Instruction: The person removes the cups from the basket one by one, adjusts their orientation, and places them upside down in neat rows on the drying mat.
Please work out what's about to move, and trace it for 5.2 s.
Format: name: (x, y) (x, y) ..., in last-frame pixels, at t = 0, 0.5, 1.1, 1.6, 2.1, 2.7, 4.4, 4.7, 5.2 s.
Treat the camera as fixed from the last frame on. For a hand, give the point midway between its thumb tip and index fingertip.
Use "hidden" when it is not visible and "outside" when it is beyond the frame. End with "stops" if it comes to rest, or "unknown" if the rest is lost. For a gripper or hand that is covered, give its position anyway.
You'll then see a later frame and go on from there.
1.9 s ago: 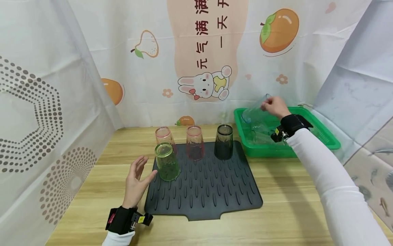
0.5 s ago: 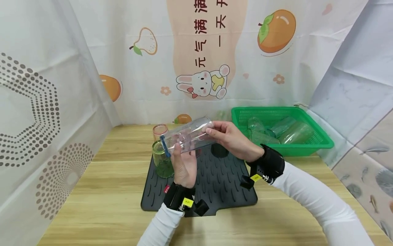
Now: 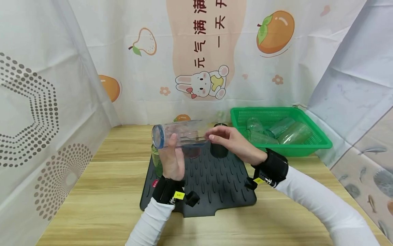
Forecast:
blue transparent cup: (181, 134) (182, 136) (190, 149) (189, 158) stops
green transparent cup: (263, 139) (263, 139) (263, 139) (263, 139) (263, 139) hidden (255, 131) (256, 131) (246, 113)
left hand: (172, 128) (185, 129) (197, 140) (197, 149) (194, 148) (194, 143) (197, 153) (202, 153) (203, 151)
right hand: (210, 137) (222, 141) (227, 145) (228, 145) (231, 144) (244, 125) (265, 127) (266, 119) (254, 101)

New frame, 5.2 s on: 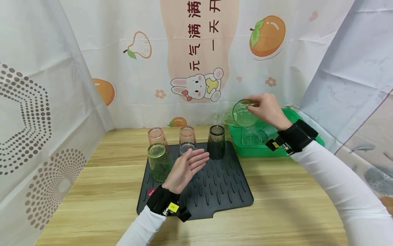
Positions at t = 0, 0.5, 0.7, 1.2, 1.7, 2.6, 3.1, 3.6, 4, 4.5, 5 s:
green transparent cup: (241, 114) (211, 129) (204, 140) (194, 153) (191, 151) (220, 156) (223, 161) stops
left hand: (200, 153) (199, 146) (194, 144) (187, 143) (185, 139) (224, 147) (231, 154) (230, 156) (228, 154) (220, 161) (211, 180)
right hand: (249, 103) (222, 114) (214, 124) (206, 146) (215, 145) (249, 136) (256, 139) (257, 139) (261, 134) (270, 114) (254, 100)

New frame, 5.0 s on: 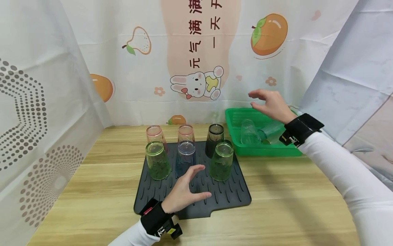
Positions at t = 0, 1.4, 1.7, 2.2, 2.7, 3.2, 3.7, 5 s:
clear colorless cup: (249, 133) (248, 133) (251, 133) (253, 110) (218, 122) (185, 157) (180, 161) (150, 169)
left hand: (211, 179) (201, 189) (202, 192) (198, 185) (191, 161) (177, 148) (178, 147) (151, 159)
right hand: (254, 99) (248, 133) (251, 127) (257, 100) (228, 115) (199, 157) (202, 165) (224, 157)

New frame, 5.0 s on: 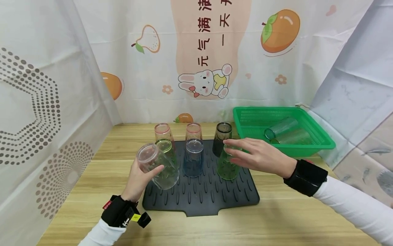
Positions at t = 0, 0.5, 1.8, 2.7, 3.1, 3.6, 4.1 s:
clear colorless cup: (158, 166) (163, 176) (165, 180) stops
blue transparent cup: (281, 128) (281, 128) (281, 128) (281, 128) (281, 128) (281, 128) (271, 130)
left hand: (160, 157) (166, 167) (165, 170) (139, 177) (140, 180) (142, 180) (139, 181)
right hand: (233, 157) (236, 158) (250, 132) (277, 122) (274, 127) unknown

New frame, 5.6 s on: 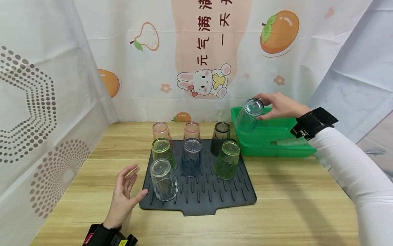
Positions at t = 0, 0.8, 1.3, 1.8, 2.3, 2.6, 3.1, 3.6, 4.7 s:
blue transparent cup: (249, 115) (212, 144) (203, 164) (201, 168) (201, 165) (202, 170) (197, 178) (194, 180) (193, 181)
left hand: (141, 179) (191, 158) (208, 165) (207, 165) (209, 163) (209, 168) (203, 174) (200, 175) (201, 164)
right hand: (260, 110) (223, 135) (211, 157) (209, 158) (223, 130) (230, 129) (235, 132) (234, 132) (265, 101)

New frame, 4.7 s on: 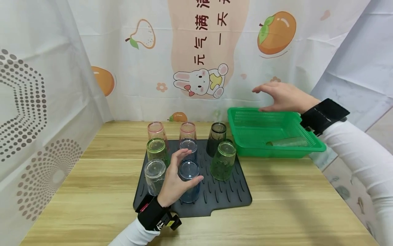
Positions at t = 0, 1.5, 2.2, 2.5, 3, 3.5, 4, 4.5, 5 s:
amber transparent cup: (287, 143) (279, 142) (273, 142) (267, 134) (253, 116) (220, 132) (203, 163) (204, 174) (215, 172)
left hand: (196, 165) (192, 169) (192, 169) (191, 169) (191, 168) (201, 157) (208, 160) (211, 170) (225, 172)
right hand: (262, 102) (281, 143) (279, 141) (272, 135) (260, 118) (229, 133) (211, 161) (211, 172) (229, 161)

